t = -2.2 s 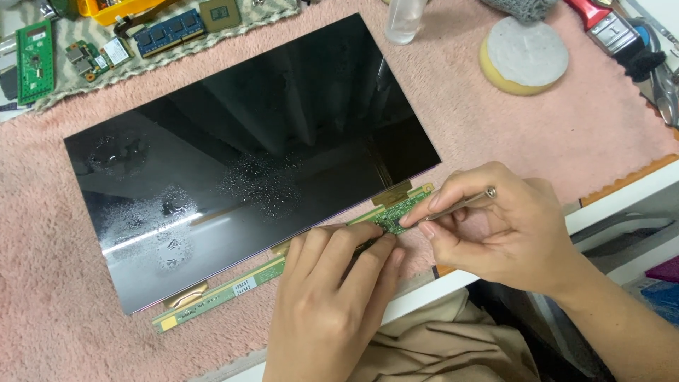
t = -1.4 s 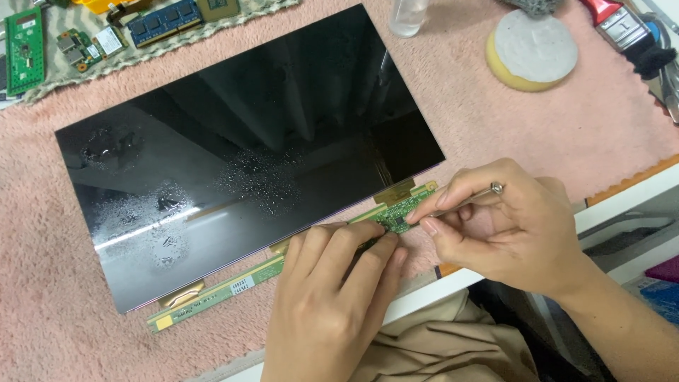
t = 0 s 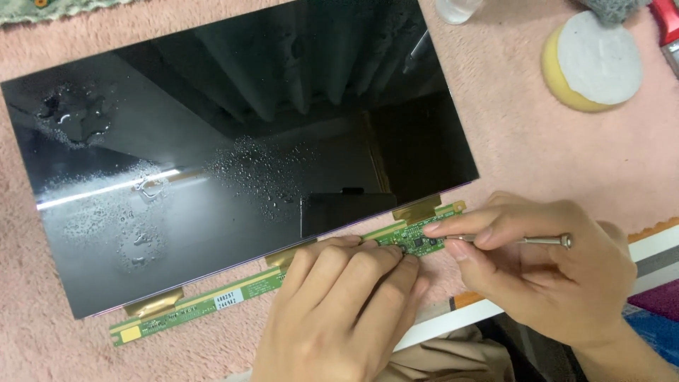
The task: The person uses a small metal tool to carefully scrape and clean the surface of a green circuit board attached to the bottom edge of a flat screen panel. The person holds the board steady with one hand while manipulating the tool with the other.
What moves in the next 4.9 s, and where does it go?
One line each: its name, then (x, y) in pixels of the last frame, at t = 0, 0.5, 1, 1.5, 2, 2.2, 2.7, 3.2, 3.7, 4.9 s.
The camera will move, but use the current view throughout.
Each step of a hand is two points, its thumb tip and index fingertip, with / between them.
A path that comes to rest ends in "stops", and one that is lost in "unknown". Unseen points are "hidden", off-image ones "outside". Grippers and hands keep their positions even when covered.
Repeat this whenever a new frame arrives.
right hand: (449, 232)/(482, 232) (441, 248)/(465, 247) (452, 235)/(487, 235) (442, 244)/(478, 243) (451, 248)/(481, 243) (446, 251)/(477, 245) (442, 247)/(477, 242) (448, 247)/(481, 244) (447, 255)/(474, 252) (444, 257)/(474, 249)

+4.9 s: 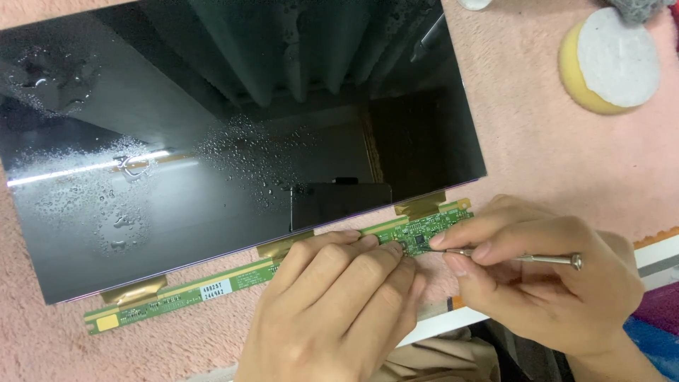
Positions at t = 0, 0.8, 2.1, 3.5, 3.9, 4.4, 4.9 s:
left hand: (425, 267)/(406, 271) (427, 270)/(406, 273) (425, 267)/(407, 272) (426, 270)/(405, 272) (421, 267)/(399, 281) (407, 282)/(397, 284) (399, 299)/(402, 279)
right hand: (445, 256)/(478, 250) (447, 260)/(471, 254) (447, 253)/(474, 256) (442, 258)/(468, 260) (443, 251)/(474, 245) (442, 244)/(482, 245) (442, 236)/(468, 240)

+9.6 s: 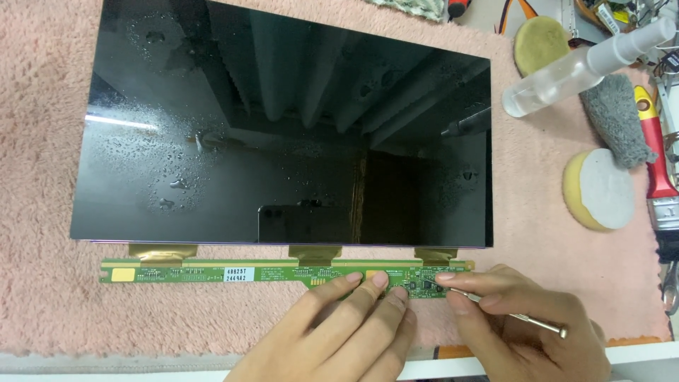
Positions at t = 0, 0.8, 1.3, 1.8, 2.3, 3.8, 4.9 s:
small silver precision screwdriver: (505, 311) (502, 310) (501, 311) (506, 305) (504, 310) (504, 305) (507, 287)
left hand: (406, 342)/(415, 320) (407, 340)/(413, 322) (405, 340)/(413, 320) (405, 337)/(415, 320) (407, 337)/(412, 320) (405, 339)/(412, 317) outside/(418, 339)
right hand: (452, 287)/(487, 302) (450, 286)/(483, 304) (446, 289)/(483, 302) (454, 281)/(487, 297) (443, 289)/(483, 298) (454, 280)/(484, 301) (460, 296)/(470, 280)

